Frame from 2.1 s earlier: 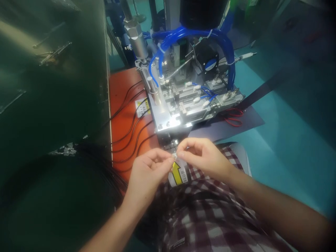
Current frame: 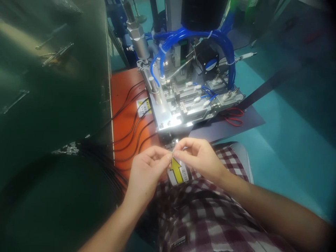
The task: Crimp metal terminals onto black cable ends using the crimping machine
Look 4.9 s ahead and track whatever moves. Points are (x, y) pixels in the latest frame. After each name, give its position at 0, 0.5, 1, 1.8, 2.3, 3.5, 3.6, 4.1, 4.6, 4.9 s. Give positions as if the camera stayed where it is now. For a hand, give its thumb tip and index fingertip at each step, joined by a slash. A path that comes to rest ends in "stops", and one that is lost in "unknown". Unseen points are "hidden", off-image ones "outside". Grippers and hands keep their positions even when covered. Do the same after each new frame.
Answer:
black cable with stripped wire ends: (172, 154) (173, 154) (172, 154) (175, 152) (175, 152) (173, 147) (172, 146) (171, 146) (172, 143) (171, 143)
left hand: (173, 153)/(169, 160) (174, 154)/(170, 161) (173, 154)/(170, 157) (177, 150)/(172, 157) (175, 149)/(172, 158) (170, 150)/(169, 150) (168, 149)/(168, 149) (170, 152)/(168, 148) (161, 151)/(170, 145) (159, 149)/(168, 144)
right hand: (173, 154)/(177, 156) (173, 155)/(178, 156) (176, 158)/(177, 163) (177, 152)/(179, 158) (178, 150)/(181, 157) (176, 139)/(178, 144) (180, 136)/(179, 142) (181, 142)/(181, 145) stops

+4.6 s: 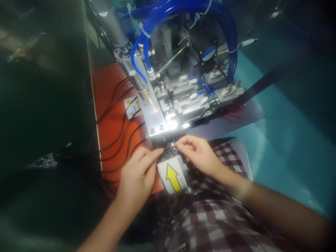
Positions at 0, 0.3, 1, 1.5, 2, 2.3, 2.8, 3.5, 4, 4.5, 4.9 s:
black cable with stripped wire ends: (166, 149) (166, 148) (167, 147) (172, 146) stops
left hand: (154, 159)/(164, 152) (152, 158)/(163, 150) (151, 158)/(162, 150) (150, 161)/(168, 147) (147, 161)/(170, 146) (148, 160)/(170, 146) (149, 162)/(169, 147) (149, 162)/(170, 146) (149, 161)/(170, 146) (149, 165)/(170, 146) (150, 169)/(170, 147)

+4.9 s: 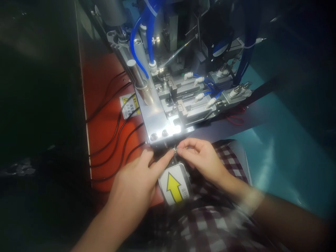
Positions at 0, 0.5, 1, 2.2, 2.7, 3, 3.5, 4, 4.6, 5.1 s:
left hand: (149, 177)/(171, 152) (150, 175)/(172, 152) (149, 171)/(171, 152) (147, 169)/(171, 151) (147, 169)/(171, 152) (145, 170)/(171, 152) (148, 167)/(171, 152) stops
right hand: (176, 150)/(178, 153) (178, 150)/(179, 152) (178, 150)/(180, 154) (180, 152)/(180, 153) (183, 151)/(181, 155) (181, 152)/(182, 154) (181, 153)/(181, 153) (180, 148)/(180, 149) (184, 150)/(181, 155) (179, 149)/(180, 153)

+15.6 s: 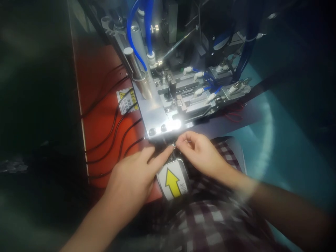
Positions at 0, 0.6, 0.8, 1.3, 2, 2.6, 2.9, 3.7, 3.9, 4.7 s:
black cable with stripped wire ends: (174, 146) (173, 146) (174, 146) (174, 146) (167, 150) (166, 149) (164, 150) (162, 152) (171, 147) (173, 147)
left hand: (149, 164)/(169, 148) (151, 164)/(170, 148) (152, 164)/(170, 148) (148, 163)/(169, 148) (146, 162)/(162, 154) (142, 161)/(156, 153) (141, 164)/(155, 157) (133, 166)/(152, 155) (140, 163)/(166, 147) (147, 161)/(169, 150)
right hand: (177, 143)/(177, 147) (175, 143)/(176, 146) (175, 143)/(176, 146) (180, 137)/(178, 145) (176, 142)/(178, 150) (180, 135)/(178, 147) (176, 140)/(181, 152) (180, 138)/(180, 149) (178, 138)/(180, 149) (175, 142)/(180, 149)

